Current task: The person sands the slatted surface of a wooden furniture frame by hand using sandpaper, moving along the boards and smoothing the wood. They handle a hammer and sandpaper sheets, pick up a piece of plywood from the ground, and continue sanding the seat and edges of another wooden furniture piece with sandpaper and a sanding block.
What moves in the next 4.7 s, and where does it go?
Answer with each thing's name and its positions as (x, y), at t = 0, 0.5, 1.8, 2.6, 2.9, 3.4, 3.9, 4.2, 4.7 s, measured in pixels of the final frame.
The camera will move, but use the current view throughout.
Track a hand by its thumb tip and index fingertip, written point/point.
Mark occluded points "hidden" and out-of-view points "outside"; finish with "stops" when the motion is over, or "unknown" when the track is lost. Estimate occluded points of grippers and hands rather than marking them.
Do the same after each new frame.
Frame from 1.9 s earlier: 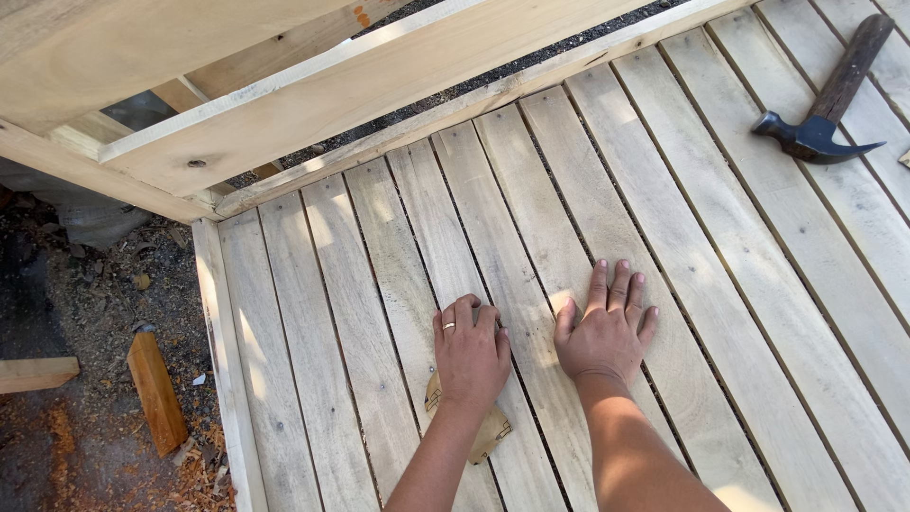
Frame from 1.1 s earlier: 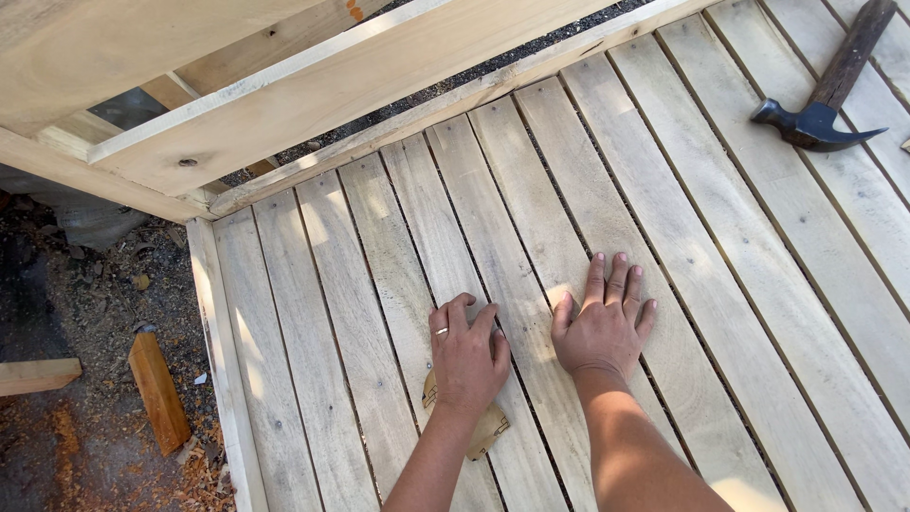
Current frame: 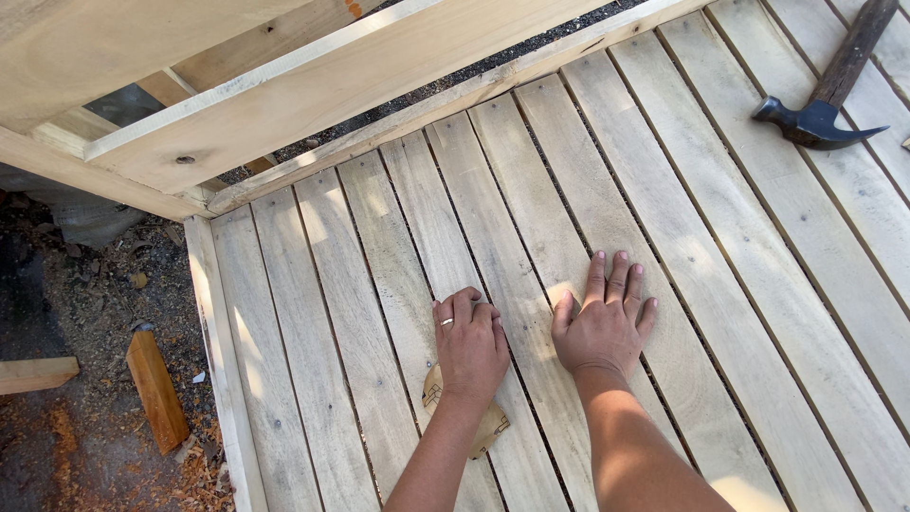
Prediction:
folded tan sandpaper piece: (476, 421) (476, 421) (452, 323) (518, 468) (533, 489) outside (544, 496) (558, 500) outside
left hand: (495, 323)/(491, 317) (461, 335)/(439, 333) (477, 345)/(470, 303) (548, 476)/(545, 437) (516, 464)/(533, 450) (448, 468)/(379, 417) (455, 486)/(374, 418) (462, 509)/(378, 428) (444, 482)/(366, 415)
right hand: (571, 296)/(603, 253) (571, 296)/(604, 252) (573, 293)/(606, 251) (553, 268)/(591, 221) (538, 460)/(520, 423) outside/(524, 495) (521, 508)/(508, 457) (532, 505)/(519, 456) outside/(527, 485)

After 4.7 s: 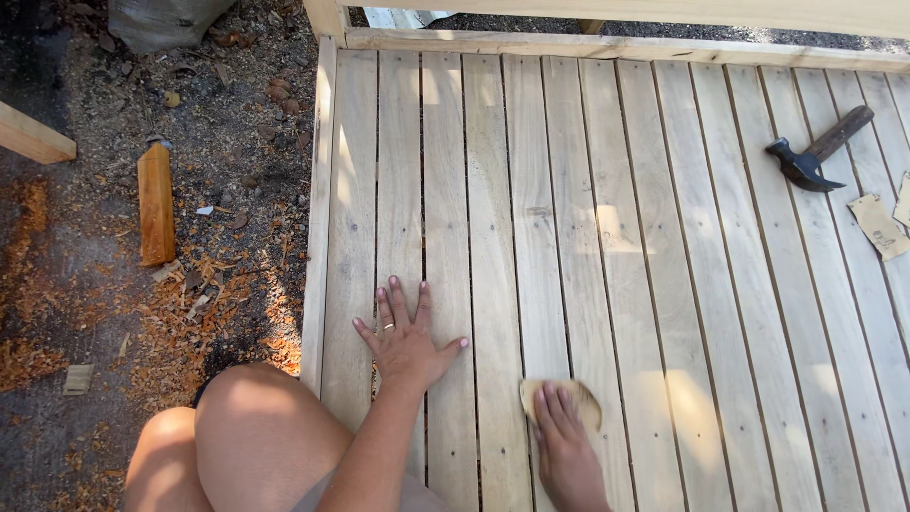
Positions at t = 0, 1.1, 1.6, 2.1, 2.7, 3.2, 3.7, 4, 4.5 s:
folded tan sandpaper piece: (560, 404) (502, 258) (506, 425) (444, 193) (441, 207) (471, 385) (469, 361) (463, 327) (505, 412)
left hand: (464, 348)/(414, 280) (438, 330)/(379, 269) (434, 320)/(383, 264) (416, 311)/(385, 266) (408, 306)/(388, 264) (409, 304)/(389, 260) (408, 303)/(388, 258) (410, 310)/(390, 265) (421, 320)/(388, 265)
right hand: (532, 403)/(532, 364) (477, 268)/(476, 237) (482, 427)/(475, 387) (418, 208)/(418, 177) (414, 218)/(413, 187) (453, 400)/(441, 365) (448, 380)/(442, 341) (442, 344)/(438, 306) (481, 427)/(476, 384)

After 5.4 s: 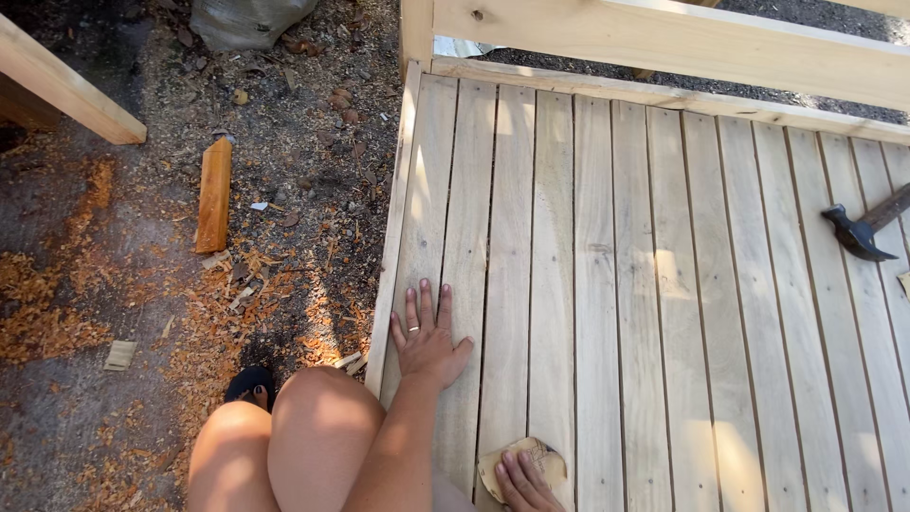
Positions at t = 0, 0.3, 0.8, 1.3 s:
folded tan sandpaper piece: (522, 468) (480, 254) (474, 410) (448, 372)
left hand: (471, 340)/(443, 281) (461, 308)/(446, 270) (391, 267)/(385, 283) (393, 272)/(389, 282)
right hand: (496, 464)/(488, 424) (452, 268)/(450, 234) (457, 427)/(447, 393) (435, 385)/(424, 348)

